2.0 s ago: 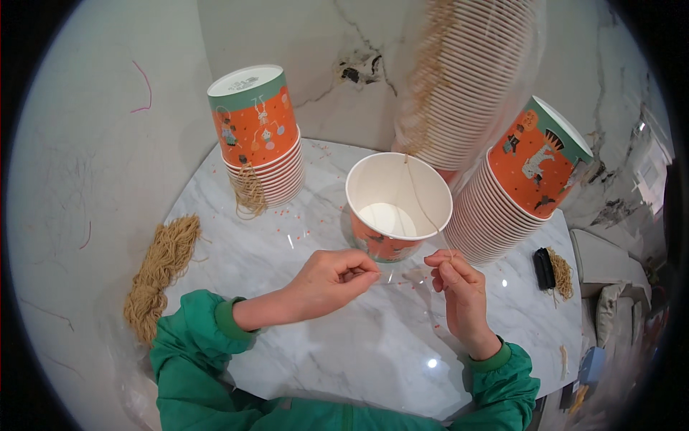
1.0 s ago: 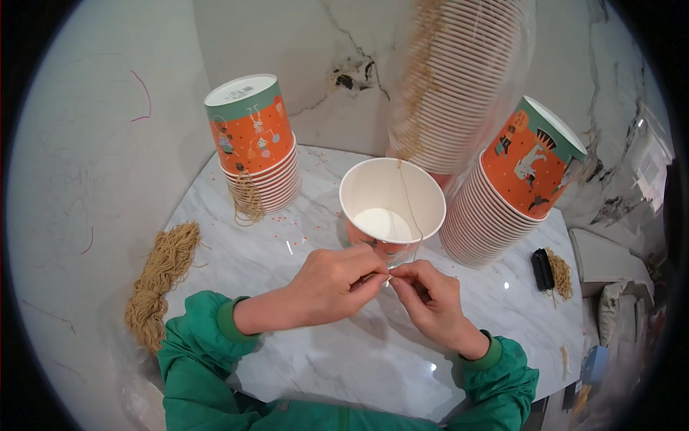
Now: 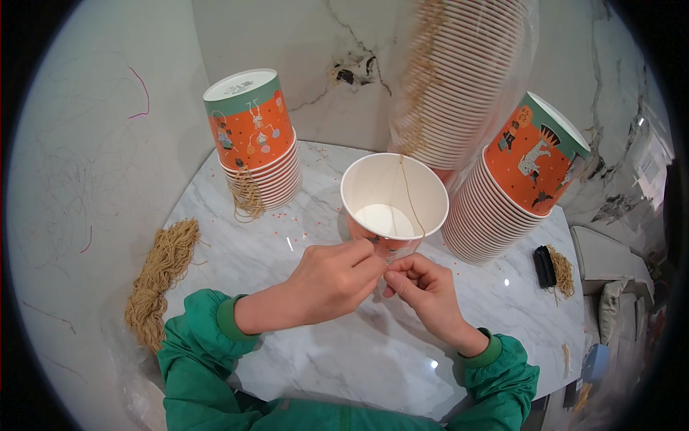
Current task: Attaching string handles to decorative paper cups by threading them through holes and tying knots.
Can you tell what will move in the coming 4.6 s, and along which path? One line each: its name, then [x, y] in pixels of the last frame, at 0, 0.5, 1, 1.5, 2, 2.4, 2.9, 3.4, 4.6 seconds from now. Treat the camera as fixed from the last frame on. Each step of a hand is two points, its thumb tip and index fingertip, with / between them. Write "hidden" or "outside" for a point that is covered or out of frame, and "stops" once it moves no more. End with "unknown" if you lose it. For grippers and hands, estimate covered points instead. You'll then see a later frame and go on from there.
orange paper cup with white interior: [393, 206] [393, 206] [388, 205] [375, 206] [375, 206] [373, 208] [370, 208] [370, 209] [381, 204]
left hand: [370, 276]/[375, 269] [361, 251]/[371, 240] [374, 248]/[385, 235] [380, 254]/[394, 240] [384, 253]/[396, 237] [385, 242]/[392, 240] [386, 244]/[382, 247] [362, 232]/[361, 227] [369, 269]/[373, 262]
right hand: [388, 278]/[384, 274] [395, 270]/[392, 273] [401, 259]/[401, 263] [402, 257]/[402, 262] [400, 253]/[397, 257] [399, 253]/[395, 258] [397, 252]/[394, 256] [401, 263]/[402, 254] [379, 265]/[383, 259]

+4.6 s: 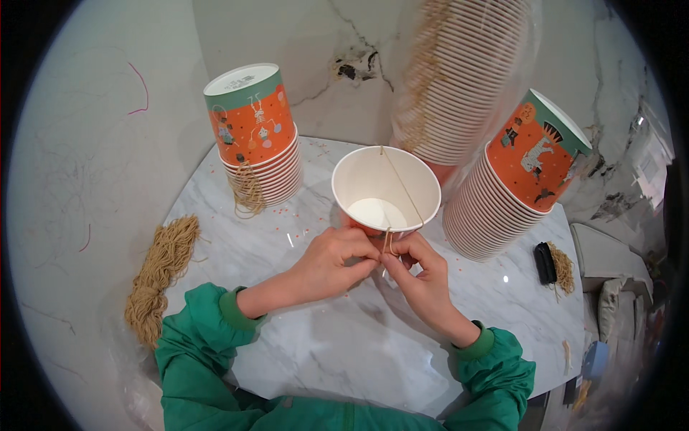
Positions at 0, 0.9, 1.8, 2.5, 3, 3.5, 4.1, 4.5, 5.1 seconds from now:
orange paper cup with white interior: [384, 199] [382, 195] [380, 200] [380, 199] [379, 199] [370, 198] [385, 202] stops
tan twine string: [419, 218] [417, 213] [403, 219] [407, 219] [402, 215] [393, 214] [394, 219] [394, 203] [388, 190]
left hand: [372, 265]/[376, 258] [371, 236]/[370, 237] [373, 243]/[374, 244] [373, 246]/[371, 245] [375, 255]/[374, 247] [367, 249]/[364, 247] [364, 242]/[363, 242] [359, 247]/[355, 240] [349, 239]/[349, 232]
right hand: [383, 261]/[387, 255] [396, 254]/[401, 247] [390, 265]/[390, 255] [389, 258]/[385, 243] [384, 253]/[383, 243] [377, 255]/[382, 250] [374, 268]/[374, 259] [373, 242]/[375, 234] [368, 238]/[372, 231]

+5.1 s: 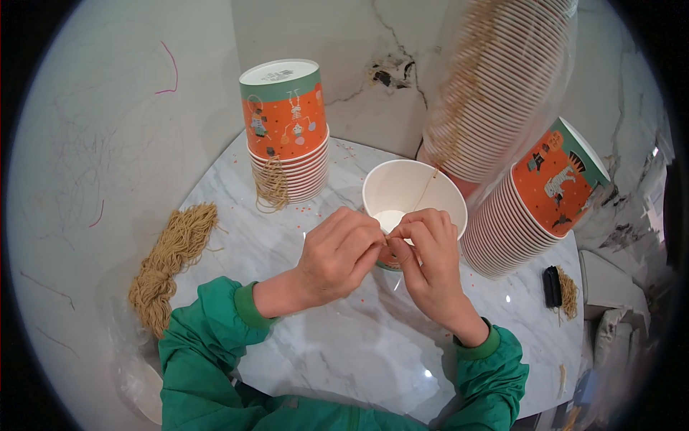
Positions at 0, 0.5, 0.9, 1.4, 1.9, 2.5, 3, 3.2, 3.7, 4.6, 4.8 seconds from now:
tan twine string: [419, 200] [417, 199] [416, 200] [410, 209] [420, 229] [419, 231] [418, 233] [426, 235] [430, 239] stops
left hand: [375, 244]/[378, 238] [376, 250]/[391, 240] [368, 257]/[372, 254] [370, 263]/[370, 260] [376, 267]/[381, 268] [381, 275]/[390, 273] [381, 280]/[392, 275] [379, 278]/[392, 271] [386, 266]/[403, 260] [378, 266]/[401, 259] [384, 267]/[401, 265]
right hand: [394, 245]/[399, 239] [397, 253]/[403, 247] [396, 254]/[395, 244] [400, 258]/[398, 246] [415, 280]/[402, 263] [395, 287]/[400, 268] [400, 280]/[402, 268] [408, 283]/[408, 272] [411, 284]/[415, 273] stops

